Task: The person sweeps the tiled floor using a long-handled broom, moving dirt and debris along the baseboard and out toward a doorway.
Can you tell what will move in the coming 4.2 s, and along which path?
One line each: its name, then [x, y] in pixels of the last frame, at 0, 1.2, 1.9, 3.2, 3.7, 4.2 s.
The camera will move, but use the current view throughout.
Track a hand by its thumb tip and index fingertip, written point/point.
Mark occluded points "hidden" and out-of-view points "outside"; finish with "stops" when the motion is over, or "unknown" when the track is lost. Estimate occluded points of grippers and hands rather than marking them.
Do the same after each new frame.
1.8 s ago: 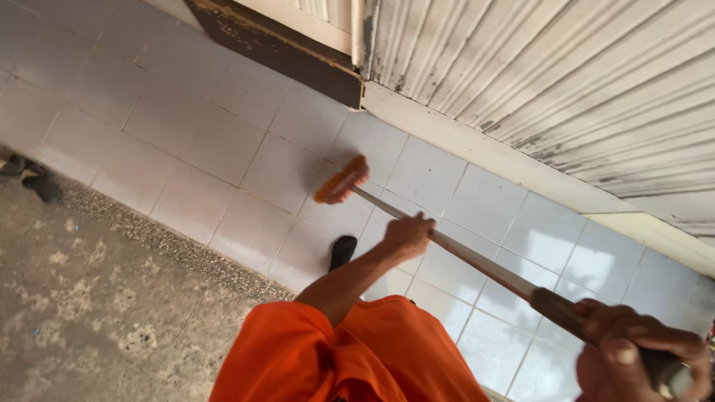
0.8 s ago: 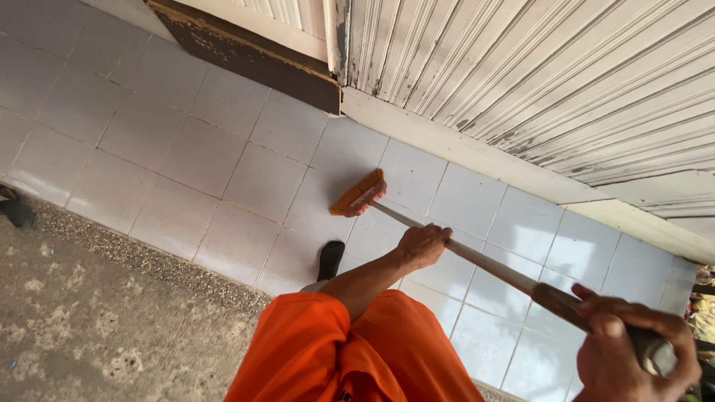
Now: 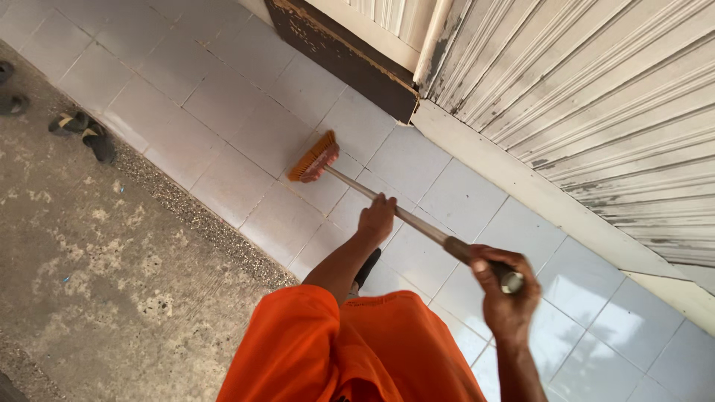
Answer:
long-handled broom with orange bristles: [407, 217] [393, 207] [502, 282] [483, 275] [334, 217] [377, 239]
left hand: [387, 213]/[389, 202] [384, 203]/[383, 191] [475, 271]/[475, 262] [462, 271]/[464, 263] [333, 214]/[335, 201] [376, 236]/[377, 229]
right hand: [470, 260]/[480, 253] [460, 257]/[472, 245] [647, 380]/[649, 370] [627, 345]/[626, 363] [384, 241]/[387, 242] [430, 263]/[440, 273]

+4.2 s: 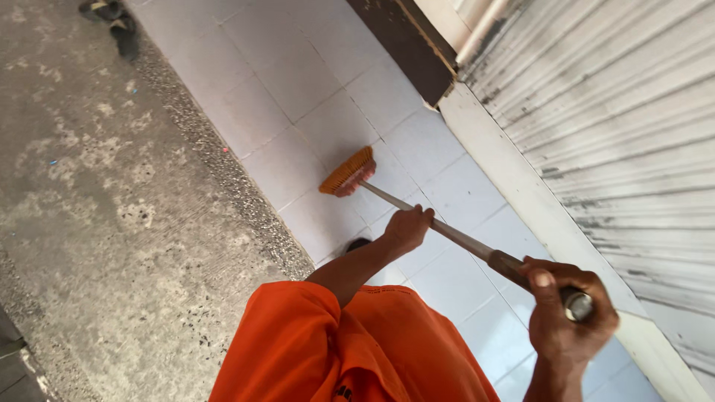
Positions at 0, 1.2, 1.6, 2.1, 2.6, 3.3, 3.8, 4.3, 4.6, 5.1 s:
long-handled broom with orange bristles: [445, 230] [402, 202] [458, 267] [419, 232] [387, 213] [424, 245] [368, 221] [434, 278] [354, 223] [335, 228]
left hand: [423, 226]/[425, 220] [389, 194]/[393, 185] [446, 265]/[443, 256] [403, 223]/[406, 220] [378, 205]/[378, 198] [409, 235]/[411, 233] [362, 211]/[365, 202] [422, 277]/[419, 266] [348, 216]/[350, 209] [333, 223]/[335, 212]
right hand: [541, 272]/[545, 285] [483, 252]/[492, 257] [583, 345]/[597, 331] [537, 300]/[544, 295] [446, 257]/[456, 248] [577, 349]/[567, 328] [426, 274]/[433, 276] [592, 344]/[597, 355] [429, 265]/[444, 268] [373, 281]/[386, 280]

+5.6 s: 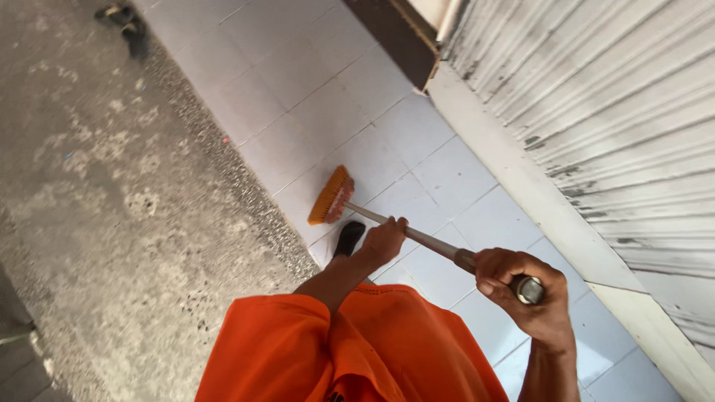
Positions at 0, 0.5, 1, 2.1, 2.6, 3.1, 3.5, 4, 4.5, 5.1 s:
long-handled broom with orange bristles: [419, 237] [550, 291] [478, 234] [495, 231] [555, 302] [493, 231] [541, 288] [528, 269] [538, 283] [538, 270]
left hand: [403, 235]/[401, 225] [513, 274]/[515, 269] [446, 222]/[451, 211] [461, 213]/[460, 208] [507, 283]/[511, 276] [458, 209]/[462, 204] [499, 267]/[506, 263] [485, 249]/[488, 248] [498, 263]/[502, 258] [493, 249]/[498, 244]
right hand: [480, 283]/[502, 286] [672, 398]/outside [562, 306]/[582, 319] [590, 314]/[608, 329] outside [583, 322]/[594, 335] outside outside [657, 394]/outside outside

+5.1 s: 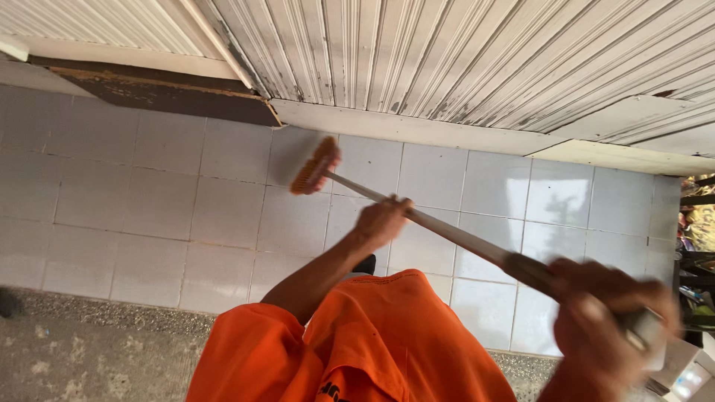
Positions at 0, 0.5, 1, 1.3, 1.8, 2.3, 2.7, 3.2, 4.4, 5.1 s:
long-handled broom with orange bristles: [427, 221] [443, 221] [412, 212] [378, 204] [463, 228] [374, 201] [439, 214] [447, 213] [441, 217] [409, 213]
left hand: [405, 216]/[407, 209] [422, 219]/[424, 211] [394, 208]/[395, 203] [362, 202]/[361, 196] [441, 225]/[441, 217] [355, 200]/[356, 190] [418, 210]/[421, 202] [424, 209]/[424, 200] [421, 216]/[422, 209] [395, 207]/[396, 199]
right hand: [594, 300]/[610, 307] [544, 269]/[563, 283] [547, 263]/[564, 270] [459, 228]/[471, 234] [605, 298]/[628, 320] [458, 237]/[470, 242] [540, 259]/[553, 272] [607, 267]/[623, 288] [588, 271]/[593, 280] [490, 250]/[500, 250]

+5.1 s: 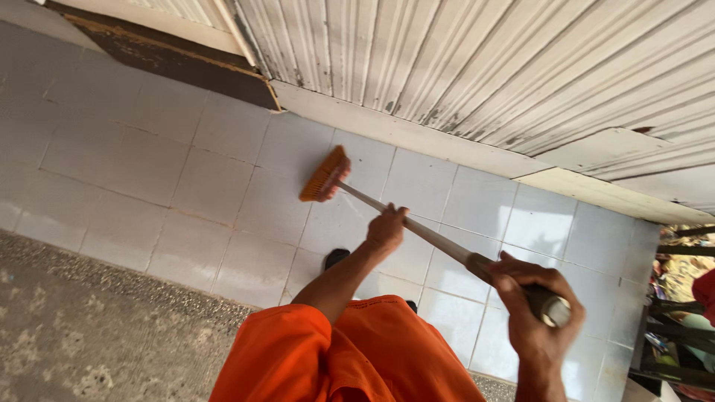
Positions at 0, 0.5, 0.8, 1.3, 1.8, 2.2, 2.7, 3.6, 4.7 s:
long-handled broom with orange bristles: [418, 229] [454, 250] [380, 228] [454, 253] [408, 233] [389, 223] [483, 255] [414, 241] [376, 232]
left hand: [402, 220]/[404, 213] [431, 245]/[434, 237] [365, 223]/[366, 218] [433, 247]/[434, 240] [393, 228]/[394, 222] [369, 215]/[373, 207] [457, 246]/[458, 243] [392, 234]/[396, 225] [361, 226]/[364, 217]
right hand: [499, 277]/[510, 278] [611, 334]/[609, 350] [464, 272]/[471, 266] [573, 301]/[581, 316] [529, 288]/[548, 292] [459, 273]/[469, 269] [615, 334]/[621, 349] [514, 278]/[524, 281] [452, 256]/[461, 257]

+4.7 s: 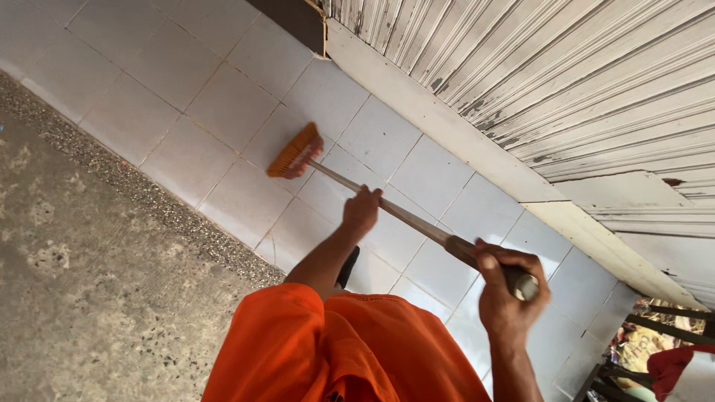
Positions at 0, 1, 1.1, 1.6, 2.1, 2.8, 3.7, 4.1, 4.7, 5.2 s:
long-handled broom with orange bristles: [395, 211] [356, 205] [352, 204] [441, 248] [342, 201] [462, 264] [430, 242] [410, 240] [394, 235] [498, 283]
left hand: [374, 202]/[378, 194] [345, 199]/[347, 190] [338, 198]/[339, 187] [426, 245]/[423, 237] [332, 194]/[332, 183] [446, 263]/[442, 251] [415, 234]/[414, 228] [392, 234]/[391, 225] [378, 230]/[377, 218] [467, 270]/[466, 260]
right hand: [486, 257]/[495, 260] [452, 252]/[460, 250] [423, 245]/[433, 243] [591, 292]/[594, 308] [421, 233]/[431, 230] [628, 317]/[626, 330] [557, 318]/[563, 330] [560, 293]/[579, 303] [485, 285]/[497, 290] [626, 356]/[638, 375]

